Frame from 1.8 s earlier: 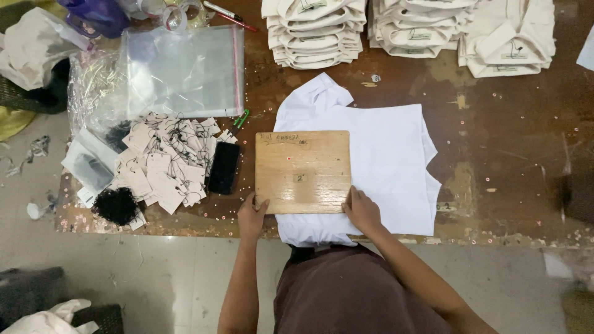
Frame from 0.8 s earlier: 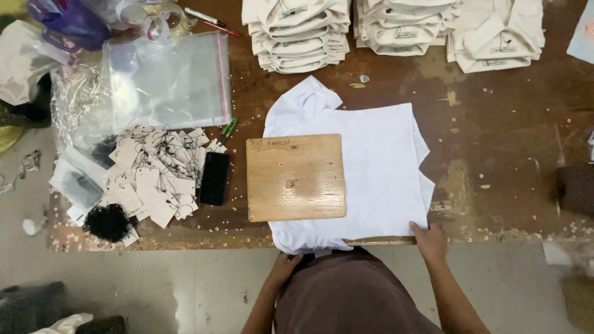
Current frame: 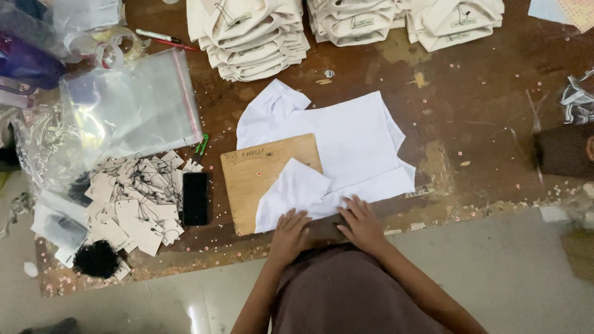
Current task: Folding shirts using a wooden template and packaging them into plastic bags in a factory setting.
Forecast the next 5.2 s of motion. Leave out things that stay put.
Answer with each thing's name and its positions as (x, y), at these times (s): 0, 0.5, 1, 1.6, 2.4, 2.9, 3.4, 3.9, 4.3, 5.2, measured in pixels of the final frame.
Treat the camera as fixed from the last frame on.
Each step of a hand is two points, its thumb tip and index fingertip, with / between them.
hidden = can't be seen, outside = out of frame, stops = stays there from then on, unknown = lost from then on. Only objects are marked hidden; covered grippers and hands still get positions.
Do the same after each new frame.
wooden folding board: (271, 182) (271, 182) (271, 182) (271, 182) (271, 182) (271, 182) (271, 182) (257, 172) (297, 184) (302, 174)
white collared shirt: (329, 160) (325, 150) (326, 153) (323, 173) (328, 168) (304, 171) (286, 179) (252, 167) (280, 175) (282, 169)
left hand: (306, 227)/(309, 214) (280, 174)/(280, 166) (268, 106)/(261, 104) (297, 197)/(290, 185) (400, 207)/(397, 188) (346, 206)/(343, 195) (262, 228)/(265, 228) (239, 225)/(234, 236) (267, 234)/(260, 227) (275, 219)/(271, 216)
right hand: (340, 222)/(340, 206) (379, 161)/(390, 148) (355, 104)/(354, 100) (355, 150)/(357, 134) (387, 126)/(388, 112) (330, 124)/(321, 115) (261, 139)/(254, 130) (272, 141)/(269, 130) (321, 152)/(316, 146) (334, 200)/(337, 195)

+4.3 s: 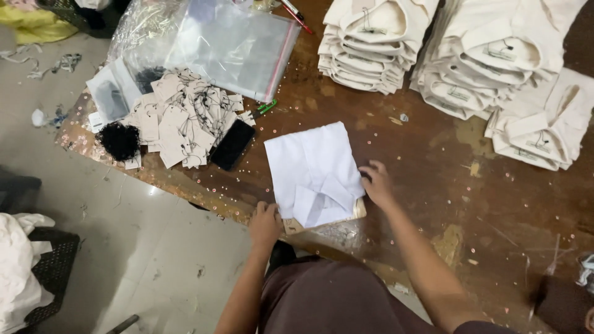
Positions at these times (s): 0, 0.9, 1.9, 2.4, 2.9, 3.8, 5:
wooden folding board: (320, 190) (328, 186) (432, 215) stops
white collared shirt: (314, 173) (320, 170) (313, 171) (289, 158) (304, 150) (311, 160) (335, 152)
left hand: (277, 213)/(273, 204) (292, 205)/(288, 201) (285, 199)/(285, 207) (182, 161)/(175, 152) (290, 224)/(294, 221) (285, 173)/(268, 173) (280, 75)/(278, 80)
right hand: (363, 176)/(361, 169) (349, 222)/(351, 221) (335, 202)/(344, 183) (272, 191)/(278, 171) (284, 181)/(293, 162) (335, 158)/(354, 151) (336, 152)/(339, 156)

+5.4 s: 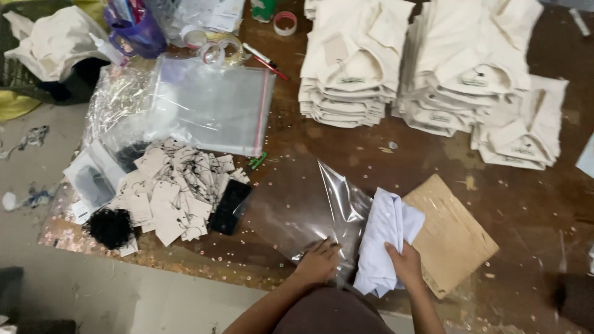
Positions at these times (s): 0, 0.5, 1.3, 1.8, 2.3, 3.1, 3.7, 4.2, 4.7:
white collared shirt: (386, 241) (441, 281) (370, 258) (346, 234) (329, 226) (346, 258) (335, 249) (326, 258) (303, 237)
clear plastic bag: (311, 215) (320, 217) (316, 216) (333, 228) (325, 236) (327, 239) (326, 240) (312, 247) (302, 235)
left hand: (336, 265)/(336, 253) (370, 258)/(372, 237) (369, 261)/(377, 249) (388, 290)/(393, 288) (383, 304)/(392, 295) (343, 241)/(343, 241) (268, 229)/(271, 229) (314, 263)/(303, 245) (299, 270)/(280, 261)
right hand: (388, 242)/(387, 240) (434, 285)/(436, 287) (371, 276)/(373, 268) (350, 260)/(353, 248) (347, 237)/(345, 225) (349, 262)/(354, 254) (351, 254)/(351, 233) (318, 299)/(314, 276) (313, 270)/(305, 248)

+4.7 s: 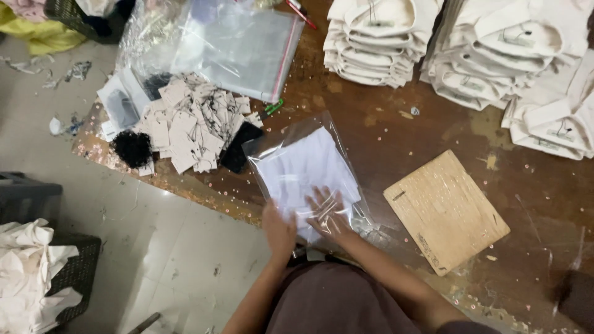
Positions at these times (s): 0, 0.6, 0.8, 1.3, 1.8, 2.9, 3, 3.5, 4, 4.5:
white collared shirt: (307, 181) (350, 173) (348, 179) (335, 150) (347, 139) (348, 158) (348, 158) (348, 158) (348, 158) (345, 172)
clear plastic bag: (306, 181) (345, 168) (344, 176) (339, 162) (346, 156) (343, 170) (343, 168) (345, 166) (344, 174) (342, 172)
left hand: (298, 211)/(281, 201) (354, 197)/(348, 184) (328, 230)/(302, 208) (321, 218)/(313, 215) (307, 201)/(307, 202) (290, 198)/(295, 205) (289, 198)/(294, 208) (291, 217)/(296, 215) (288, 217)/(290, 216) (295, 202)/(294, 200)
right hand: (313, 216)/(308, 195) (347, 211)/(344, 210) (365, 230)/(366, 222) (358, 223)/(365, 206) (356, 223)/(361, 203) (437, 245)/(437, 248) (520, 266)/(521, 270) (376, 237)/(367, 226) (375, 241)/(375, 234) (378, 216)/(380, 220)

